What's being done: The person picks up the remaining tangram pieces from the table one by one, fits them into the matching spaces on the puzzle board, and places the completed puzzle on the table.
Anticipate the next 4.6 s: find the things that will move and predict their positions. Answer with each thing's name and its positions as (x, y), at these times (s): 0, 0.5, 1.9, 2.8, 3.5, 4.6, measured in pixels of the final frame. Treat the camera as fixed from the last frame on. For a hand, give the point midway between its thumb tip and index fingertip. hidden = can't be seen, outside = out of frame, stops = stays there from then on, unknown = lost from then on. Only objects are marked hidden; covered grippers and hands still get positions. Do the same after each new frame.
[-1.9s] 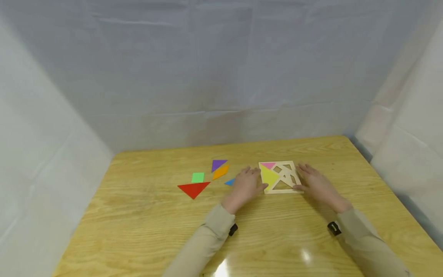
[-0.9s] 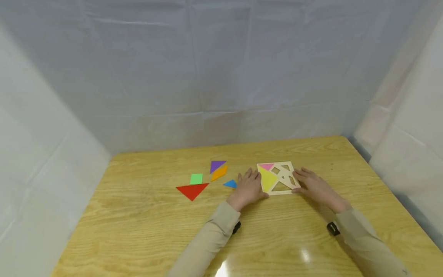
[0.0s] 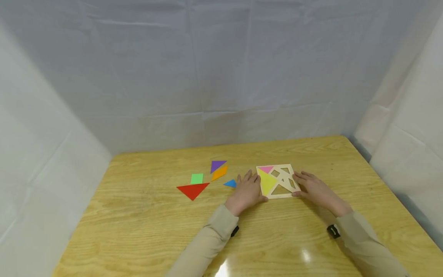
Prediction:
wooden tangram puzzle board: (278, 181) (277, 183) (274, 185) (273, 187) (272, 188) (270, 190)
right hand: (285, 183) (285, 185) (282, 188) (282, 190) (280, 191) unknown

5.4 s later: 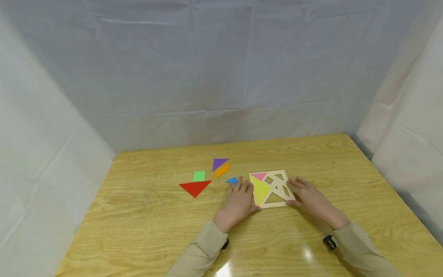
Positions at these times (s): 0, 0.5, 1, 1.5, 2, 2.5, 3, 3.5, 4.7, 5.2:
wooden tangram puzzle board: (271, 189) (270, 190) (269, 190) (268, 192) (267, 192) (265, 194) (265, 195) (263, 195) (259, 197) (258, 197)

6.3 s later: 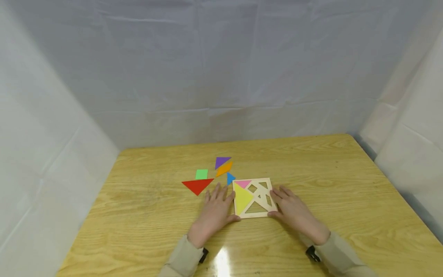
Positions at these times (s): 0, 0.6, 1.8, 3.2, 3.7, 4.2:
right hand: (262, 201) (260, 202) (259, 210) stops

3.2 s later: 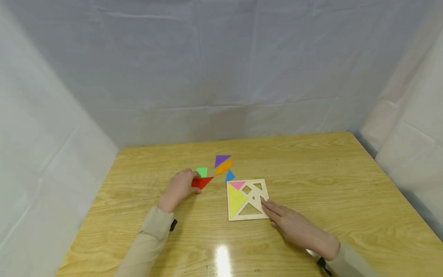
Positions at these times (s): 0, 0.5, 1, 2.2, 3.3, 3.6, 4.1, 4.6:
large red triangle piece: (198, 183) (196, 183) (195, 184) (236, 197) (241, 196) (245, 203) (248, 208) (249, 210)
left hand: (197, 183) (195, 183) (195, 181) (223, 186) (229, 190) (233, 198) (235, 202) (236, 204)

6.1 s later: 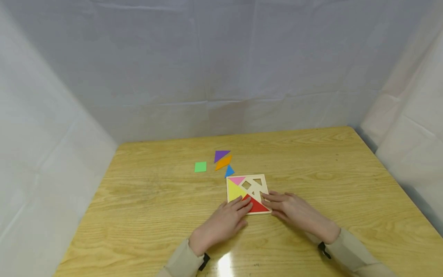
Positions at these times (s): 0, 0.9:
left hand: (244, 210) (221, 163)

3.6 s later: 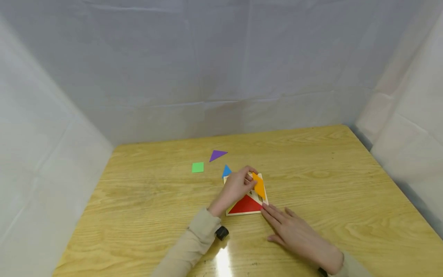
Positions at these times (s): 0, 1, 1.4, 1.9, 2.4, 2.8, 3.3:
orange parallelogram piece: (259, 185) (259, 195) stops
left hand: (250, 177) (251, 188) (251, 190) (250, 190) (245, 175) (233, 168) (209, 157)

